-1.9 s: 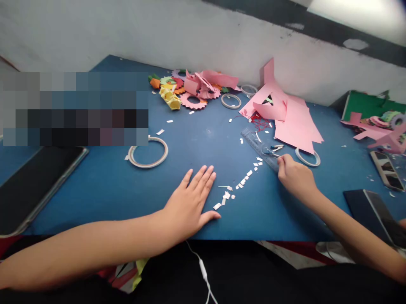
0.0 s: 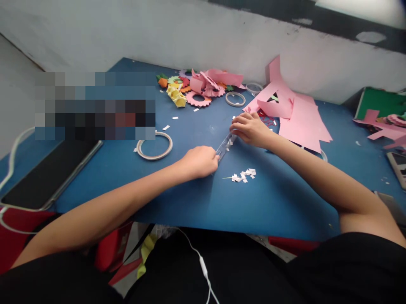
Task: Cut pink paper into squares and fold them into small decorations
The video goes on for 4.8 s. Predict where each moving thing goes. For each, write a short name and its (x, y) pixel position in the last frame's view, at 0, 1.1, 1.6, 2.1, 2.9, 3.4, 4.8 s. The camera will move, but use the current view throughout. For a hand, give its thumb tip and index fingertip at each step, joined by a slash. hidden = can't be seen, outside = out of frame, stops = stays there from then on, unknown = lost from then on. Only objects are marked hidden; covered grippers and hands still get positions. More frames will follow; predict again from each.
clear plastic ruler: (225, 145) (222, 154) (282, 204) (354, 264) (348, 273) (244, 141) hidden
small white paper scraps: (244, 176) (244, 176) (284, 213) (298, 213) (338, 279) hidden hidden
whole pink paper sheet: (300, 123) (300, 123) (300, 123) (300, 123) (300, 123) (300, 123) (307, 112)
left hand: (217, 156)/(212, 164) (211, 145)/(198, 151) (207, 147)/(197, 149) (208, 149)/(197, 150) (208, 149)/(197, 151) (232, 156)/(237, 148) (300, 116)/(294, 118)
right hand: (232, 131)/(229, 131) (219, 144)/(225, 146) (280, 192)/(281, 196) (369, 253)/(367, 255) (356, 265)/(355, 269) (248, 134)/(249, 135) (298, 124)/(296, 130)

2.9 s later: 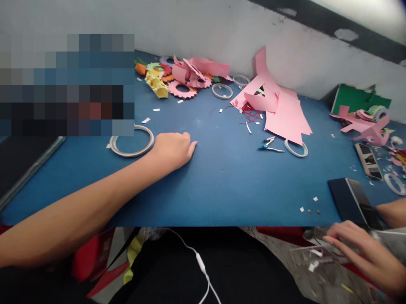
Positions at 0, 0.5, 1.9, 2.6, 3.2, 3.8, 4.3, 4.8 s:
clear plastic ruler: (324, 252) (232, 134) hidden (225, 128) stops
whole pink paper sheet: (284, 117) (284, 117) (291, 107) (287, 107) (288, 104) (303, 92) (308, 83) (317, 65)
left hand: (194, 144)/(183, 145) (219, 149)/(225, 142) (285, 109)/(280, 111) (274, 126)/(275, 119) (278, 116)/(276, 111) (277, 56)/(288, 54) (270, 171)/(265, 156) (310, 259)/(314, 257)
right hand: (330, 244)/(329, 247) (236, 127)/(237, 128) (283, 117)/(282, 123) (297, 103)/(294, 106) (304, 99)/(310, 79) (314, 86)/(317, 89) unknown

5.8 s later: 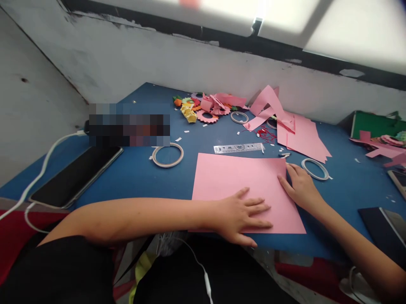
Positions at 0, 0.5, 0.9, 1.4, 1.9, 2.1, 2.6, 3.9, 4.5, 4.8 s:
whole pink paper sheet: (244, 190) (241, 193) (238, 193) (241, 189) (240, 189) (238, 189) (240, 190) (239, 174) (240, 166) (239, 165)
left hand: (255, 247)/(272, 226) (251, 223)/(268, 214) (236, 164)/(240, 154) (241, 239)/(258, 204) (229, 234)/(249, 211) (223, 242)/(247, 214) (243, 221)/(252, 209) (241, 158)/(232, 169) (247, 182)/(257, 170) (241, 178)/(245, 171)
right hand: (279, 175)/(281, 164) (261, 163)/(257, 156) (261, 159)/(261, 149) (267, 158)/(266, 151) (268, 158)/(263, 154) (267, 158)/(263, 155) (269, 157)/(264, 154) (254, 190)/(249, 179) (257, 181)/(253, 168) (258, 182)/(254, 173)

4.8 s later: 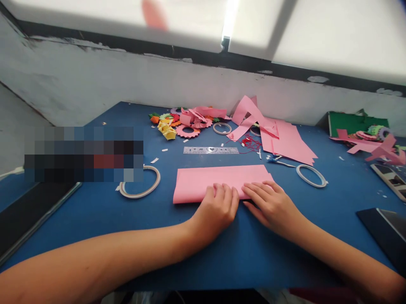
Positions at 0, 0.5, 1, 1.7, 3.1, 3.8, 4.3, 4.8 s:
whole pink paper sheet: (225, 182) (225, 182) (225, 182) (226, 183) (225, 182) (225, 182) (239, 186) (251, 224)
left hand: (228, 198)/(232, 188) (233, 199)/(227, 180) stops
right hand: (248, 200)/(243, 190) (244, 199)/(238, 184) (245, 200)/(237, 185) (244, 200)/(236, 185) (244, 200)/(236, 185) (244, 200)/(239, 181) (304, 151)/(288, 146) (252, 207)/(243, 182)

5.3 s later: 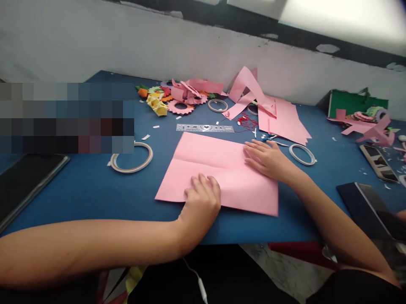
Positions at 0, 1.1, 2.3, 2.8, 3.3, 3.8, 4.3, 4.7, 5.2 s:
clear plastic ruler: (205, 128) (208, 127) (212, 173) (214, 184) (214, 176) (212, 182) (206, 186) (205, 184) (204, 183)
whole pink paper sheet: (222, 171) (214, 167) (213, 164) (211, 165) (218, 155) stops
blue and silver drawing compass: (273, 139) (273, 139) (273, 139) (273, 139) (273, 139) (273, 139) (271, 140) (268, 139) (267, 132)
left hand: (207, 193)/(211, 179) (185, 132)/(197, 131) unknown
right hand: (248, 159)/(243, 149) (247, 162)/(241, 149) (221, 189)/(219, 160) (229, 196)/(222, 178) (229, 191)/(218, 180) (232, 193)/(225, 178) (282, 150)/(283, 151) (280, 144)/(279, 145) (259, 139)/(260, 141)

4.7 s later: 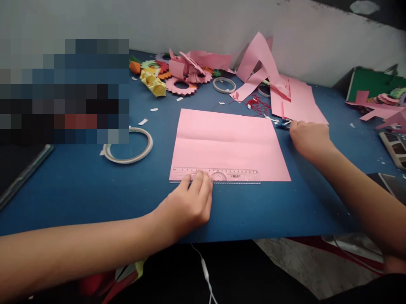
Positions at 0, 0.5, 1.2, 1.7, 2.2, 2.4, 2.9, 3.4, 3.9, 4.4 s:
clear plastic ruler: (216, 177) (215, 175) (209, 174) (208, 177) (206, 179) (207, 180) (208, 181) stops
blue and silver drawing compass: (283, 124) (293, 113) (234, 147) (231, 151) (229, 151) (230, 150) (231, 146) (229, 147) (228, 147) (225, 152)
left hand: (204, 191)/(211, 181) (204, 193)/(211, 181) (202, 199)/(207, 181) (197, 205)/(203, 186) (197, 207)/(202, 187) (197, 208)/(201, 189) (199, 208)/(201, 189) (201, 212)/(201, 192) (202, 209)/(204, 189) (199, 208)/(203, 191)
right hand: (298, 130)/(295, 131) (283, 122)/(283, 124) (230, 143)/(223, 150) (225, 147)/(221, 154) (225, 149)/(219, 155) (225, 148)/(220, 153) (226, 144)/(221, 150) (225, 145)/(220, 151) (222, 145)/(220, 154) (222, 154)/(219, 166)

